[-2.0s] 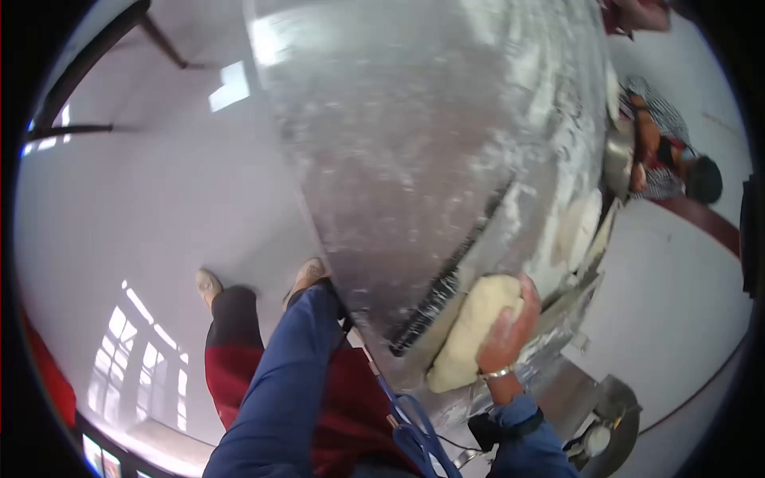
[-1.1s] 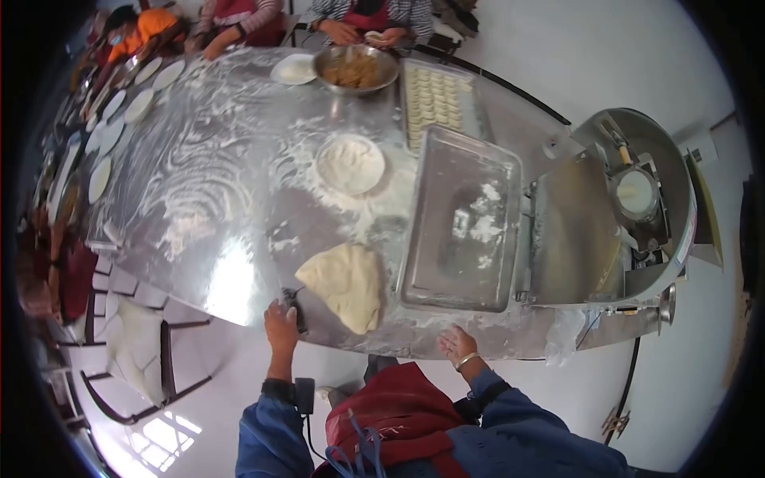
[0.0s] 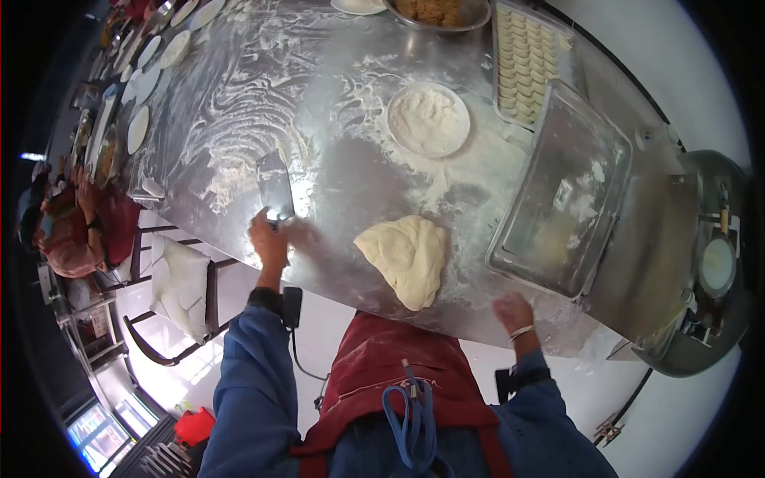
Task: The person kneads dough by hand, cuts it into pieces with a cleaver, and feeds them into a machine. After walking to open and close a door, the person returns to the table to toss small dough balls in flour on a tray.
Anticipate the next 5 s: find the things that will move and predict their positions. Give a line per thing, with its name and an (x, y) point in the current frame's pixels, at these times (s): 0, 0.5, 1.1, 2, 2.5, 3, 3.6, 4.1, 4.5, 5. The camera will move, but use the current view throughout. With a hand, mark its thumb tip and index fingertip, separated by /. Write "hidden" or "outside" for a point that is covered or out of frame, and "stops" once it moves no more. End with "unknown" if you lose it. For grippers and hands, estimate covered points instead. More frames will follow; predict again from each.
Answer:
large lump of pale dough: (408, 257) (410, 265) (368, 233) (372, 204) (365, 243) (369, 220) (370, 226) (372, 264) (373, 234) (380, 257)
left hand: (282, 223)/(268, 209) (391, 275)/(375, 247) (368, 274)/(370, 253) (360, 162)/(353, 154) (359, 259)/(355, 221) (359, 211)/(351, 181) (356, 234)/(355, 195) (364, 286)/(360, 240) (362, 245)/(360, 204) (379, 279)/(379, 241)
right hand: (514, 292)/(508, 293) (414, 272)/(437, 244) (380, 261)/(377, 201) (371, 184)/(385, 157) (378, 258)/(368, 227) (370, 212)/(369, 170) (379, 234)/(380, 200) (378, 278)/(373, 236) (372, 241)/(372, 206) (377, 278)/(391, 234)

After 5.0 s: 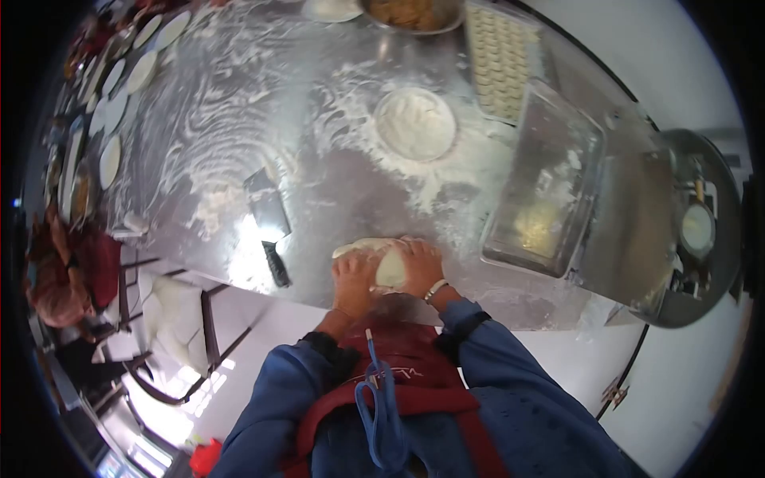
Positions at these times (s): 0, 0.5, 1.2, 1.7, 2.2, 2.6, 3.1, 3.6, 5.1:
large lump of pale dough: (385, 264) (414, 262) stops
cleaver with black handle: (269, 217) (269, 215) (267, 218) (266, 219) (281, 212) (306, 188) (349, 189) (393, 178) (289, 207)
white bowl of flour: (415, 124) (415, 124) (415, 124) (415, 124) (415, 124) (378, 101) stops
left hand: (389, 286)/(386, 249) (310, 253)/(298, 235) (280, 262)/(258, 245) (278, 259)/(258, 242) (283, 250)/(270, 239) (312, 217)/(299, 210) (376, 210)/(364, 201) (400, 201)/(389, 190) (292, 230)/(292, 237)
right hand: (386, 285)/(394, 240) (434, 284)/(461, 247) (478, 147)/(489, 143) (457, 121)/(459, 105) (432, 164)/(437, 152) (417, 126)/(417, 131) (439, 147)/(451, 129) (421, 141)/(430, 126) (405, 203)/(398, 190)

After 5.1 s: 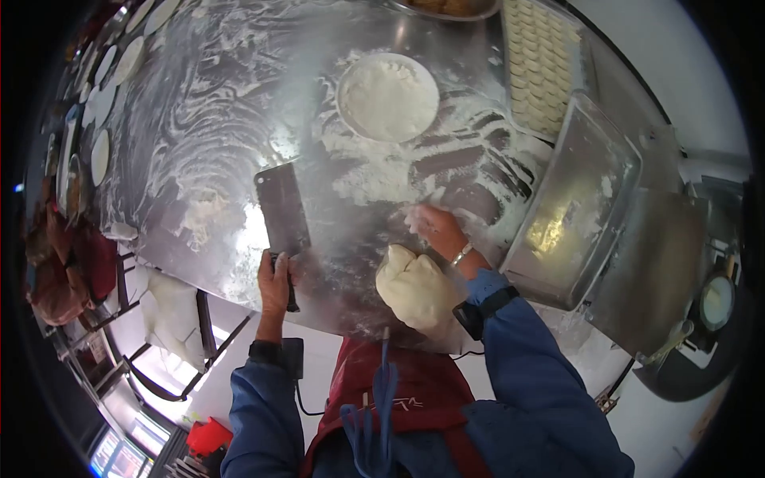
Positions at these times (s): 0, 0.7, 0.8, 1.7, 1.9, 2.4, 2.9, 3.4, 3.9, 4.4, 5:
cleaver with black handle: (283, 219) (323, 198) (321, 197) (411, 198) (439, 192) (405, 203) (320, 241) (238, 285) (204, 238) (228, 193) (223, 192)
left hand: (283, 255)/(284, 262) (320, 235)/(311, 231) (321, 235)/(312, 231) (406, 228)/(396, 216) (424, 232)/(418, 221) (390, 265)/(386, 253) (323, 291)/(314, 278) (251, 309)/(249, 312) (208, 262)/(205, 266) (223, 229)/(217, 227) (218, 220)/(217, 224)
right hand: (415, 229)/(408, 211) (475, 145)/(491, 122) (475, 124)/(492, 103) (448, 174)/(460, 155) (469, 172)/(480, 160) (628, 197)/(629, 180) (587, 237)/(594, 222) (496, 239)/(492, 216) (299, 166)/(302, 143) (221, 169)/(232, 150) (327, 157)/(323, 151)

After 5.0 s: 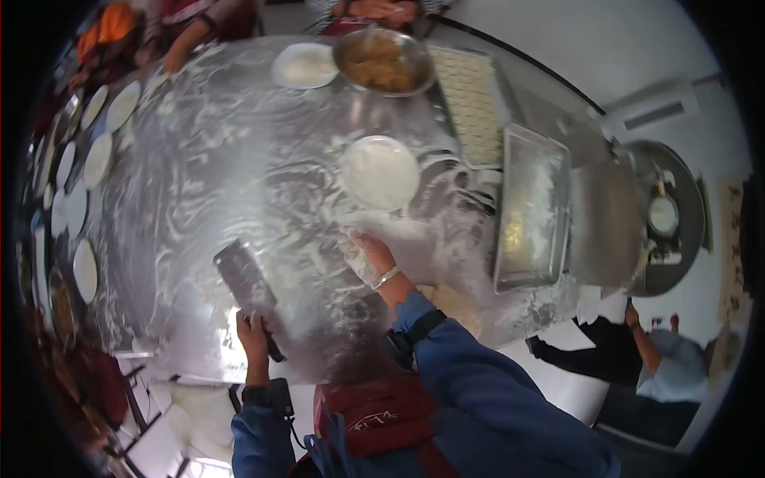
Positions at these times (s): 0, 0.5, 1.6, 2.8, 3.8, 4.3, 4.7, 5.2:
large lump of pale dough: (452, 310) (452, 310) (452, 310) (452, 310) (393, 329) (372, 298) (364, 281) (385, 322)
left hand: (255, 313)/(255, 317) (290, 330)/(275, 313) (421, 326)/(418, 301) (531, 286)/(535, 278) (373, 357)/(349, 343) (370, 294)/(360, 277) (350, 262)/(343, 254) (372, 335)/(362, 308)
right hand: (356, 233)/(347, 229) (538, 197)/(533, 192) (552, 251)/(546, 243) (545, 258)/(523, 260) (423, 337)/(419, 316) (379, 290)/(374, 273) (362, 254)/(361, 241) (402, 324)/(392, 301)

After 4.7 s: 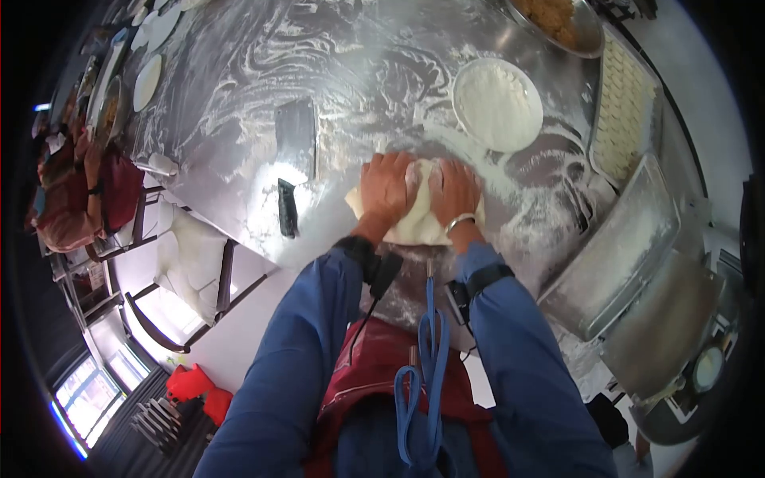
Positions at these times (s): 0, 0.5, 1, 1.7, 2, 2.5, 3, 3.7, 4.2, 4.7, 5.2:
large lump of pale dough: (417, 206) (410, 263) (414, 245) (413, 248) (405, 311) (441, 267) (417, 242) (413, 259) (413, 259) (421, 254) (422, 255)
cleaver with black handle: (294, 154) (294, 154) (294, 154) (294, 154) (294, 154) (294, 154) (294, 155) (306, 171) (384, 265) (411, 255) (415, 252)
left hand: (414, 176)/(411, 164) (389, 267)/(396, 232) (397, 256)/(390, 214) (404, 256)/(401, 216) (388, 316)/(399, 286) (414, 273)/(441, 246) (293, 227)/(270, 205) (282, 231)/(280, 219) (341, 290)/(342, 281) (376, 276)/(376, 269) (389, 271)/(391, 260)
right hand: (432, 176)/(440, 162) (427, 276)/(432, 245) (429, 243)/(444, 199) (429, 251)/(439, 214) (421, 317)/(421, 282) (448, 291)/(470, 252) (426, 276)/(454, 236) (465, 257)/(497, 228) (411, 215)/(428, 177) (434, 206)/(439, 184) (434, 211)/(442, 185)

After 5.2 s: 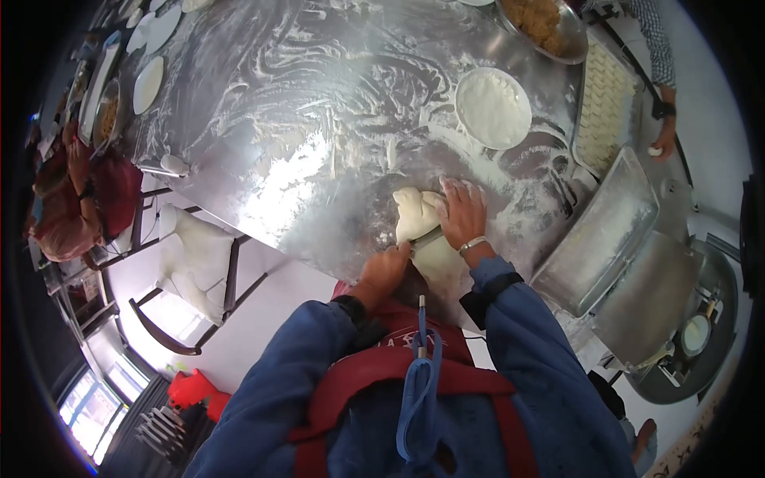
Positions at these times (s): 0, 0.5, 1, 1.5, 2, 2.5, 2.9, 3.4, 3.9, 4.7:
large lump of pale dough: (433, 240) (432, 254) (475, 268) (472, 263) (472, 263) (478, 261) stops
smaller piece of pale dough: hidden (373, 258) (373, 258) (373, 258) (406, 270) (383, 253) (372, 220) (378, 217) (380, 254) (387, 262)
cleaver with black handle: (427, 238) (346, 222) (273, 187) (281, 184) stops
left hand: (402, 257)/(403, 247) (335, 260)/(329, 250) (279, 222)/(269, 216) (323, 203)/(303, 182) (386, 248)/(389, 216) (369, 260)/(373, 226) (375, 233)/(375, 201) (384, 232)/(387, 200) (383, 262)/(388, 233) (383, 261)/(394, 230)
right hand: (443, 201)/(448, 179) (425, 259)/(454, 222) (478, 271)/(495, 242) (464, 266)/(496, 231) (464, 266)/(496, 229) (374, 251)/(380, 218) (394, 223)/(392, 192) (402, 235)/(405, 207) (395, 261)/(403, 234) (409, 262)/(415, 234)

